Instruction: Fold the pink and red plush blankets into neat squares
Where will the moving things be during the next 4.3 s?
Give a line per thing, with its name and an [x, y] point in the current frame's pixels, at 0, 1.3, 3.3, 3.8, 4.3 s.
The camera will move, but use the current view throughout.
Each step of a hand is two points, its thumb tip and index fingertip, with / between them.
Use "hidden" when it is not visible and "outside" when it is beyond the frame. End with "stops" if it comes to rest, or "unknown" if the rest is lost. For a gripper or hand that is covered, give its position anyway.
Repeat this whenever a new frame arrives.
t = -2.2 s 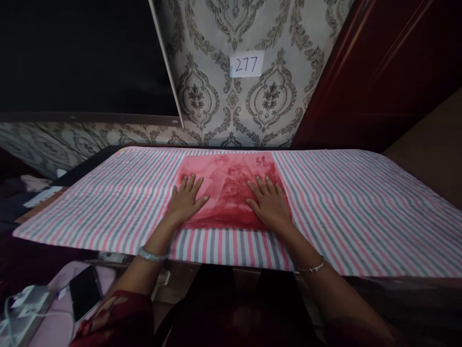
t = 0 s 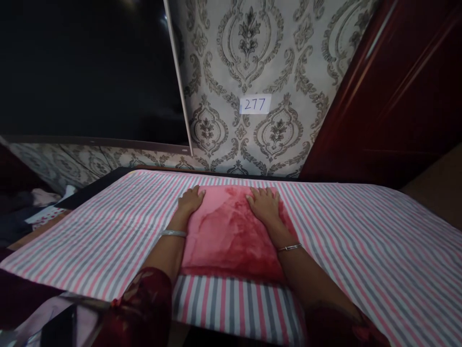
pink and red plush blanket: [235, 229] [235, 229] [250, 211] [244, 245] [241, 229]
left hand: [203, 190]/[198, 186] [223, 234]/[226, 216] unknown
right hand: [248, 195]/[251, 189] [282, 217]/[279, 214] [315, 226]/[293, 235] [297, 240]/[291, 226] [306, 236]/[300, 227]

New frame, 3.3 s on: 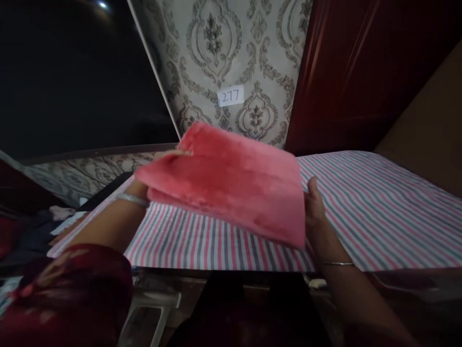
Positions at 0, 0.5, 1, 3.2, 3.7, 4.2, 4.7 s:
pink and red plush blanket: [231, 183] [230, 210] [229, 201] [234, 205] [228, 200] [229, 203] [228, 205]
right hand: [283, 186]/[270, 198] [270, 199]/[268, 192] [281, 198]/[279, 193] [260, 174]/[263, 177] [276, 219]/[280, 196] [289, 219]/[275, 204] [292, 219]/[284, 202]

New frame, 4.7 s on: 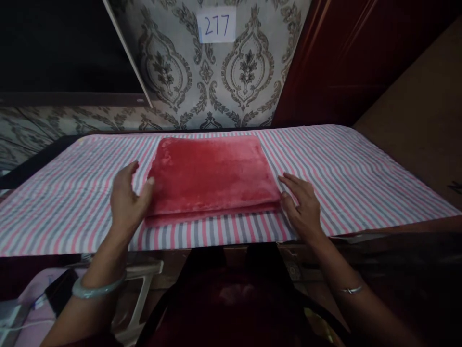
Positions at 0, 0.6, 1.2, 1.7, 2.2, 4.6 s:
left hand: [160, 181]/[147, 164] [198, 150]/[188, 142] [198, 155]/[189, 148] [184, 162]/[182, 153] [163, 158]/[164, 154] unknown
right hand: [281, 192]/[274, 175] [219, 149]/[222, 141] [222, 154]/[223, 147] stops

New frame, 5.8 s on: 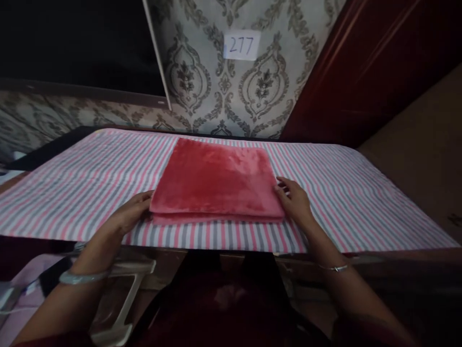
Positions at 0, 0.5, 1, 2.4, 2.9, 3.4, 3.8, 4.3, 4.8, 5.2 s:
left hand: [166, 205]/[167, 200] [170, 202]/[167, 200] [166, 208]/[159, 204] [165, 193]/[160, 193] [209, 190]/[202, 170] [209, 194]/[202, 174] [200, 172]/[199, 161] [207, 148]/[201, 151] [207, 149]/[200, 152] [200, 148]/[193, 152]
right hand: [273, 186]/[272, 179] [277, 195]/[280, 200] [273, 211]/[274, 207] [285, 198]/[283, 196] [242, 191]/[246, 175] [242, 194]/[244, 177] [248, 174]/[247, 165] [239, 150]/[240, 154] stops

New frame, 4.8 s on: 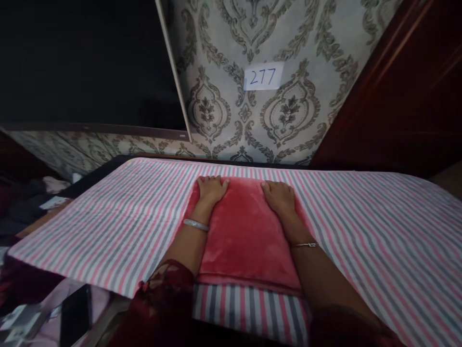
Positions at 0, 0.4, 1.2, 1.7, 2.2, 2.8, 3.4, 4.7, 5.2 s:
pink and red plush blanket: [244, 229] [244, 229] [244, 229] [244, 229] [244, 229] [244, 229] [244, 229] [247, 243] [244, 238]
left hand: [227, 180]/[220, 181] [219, 179]/[212, 181] [213, 177]/[211, 179] [214, 175]/[209, 175] [228, 217]/[222, 194] [229, 229]/[228, 203] [216, 274]/[222, 240] [204, 175]/[199, 182] [204, 182]/[202, 184]
right hand: [264, 183]/[265, 187] [264, 184]/[265, 186] [264, 183]/[265, 185] [264, 181]/[267, 177] [246, 221]/[248, 200] [258, 231]/[255, 209] [296, 282]/[291, 245] unknown

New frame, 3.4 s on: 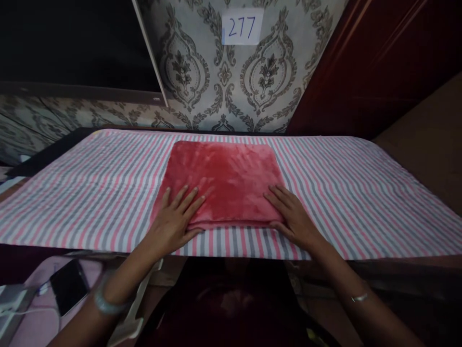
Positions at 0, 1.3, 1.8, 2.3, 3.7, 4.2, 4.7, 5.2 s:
pink and red plush blanket: [224, 182] [228, 197] [226, 198] [225, 198] [226, 204] stops
left hand: [202, 225]/[206, 196] [182, 139]/[178, 147] [184, 151]/[182, 154] [183, 149]/[181, 156] [209, 152]/[205, 157] [167, 169]/[172, 172] [184, 167]/[177, 170] [181, 157]/[180, 160]

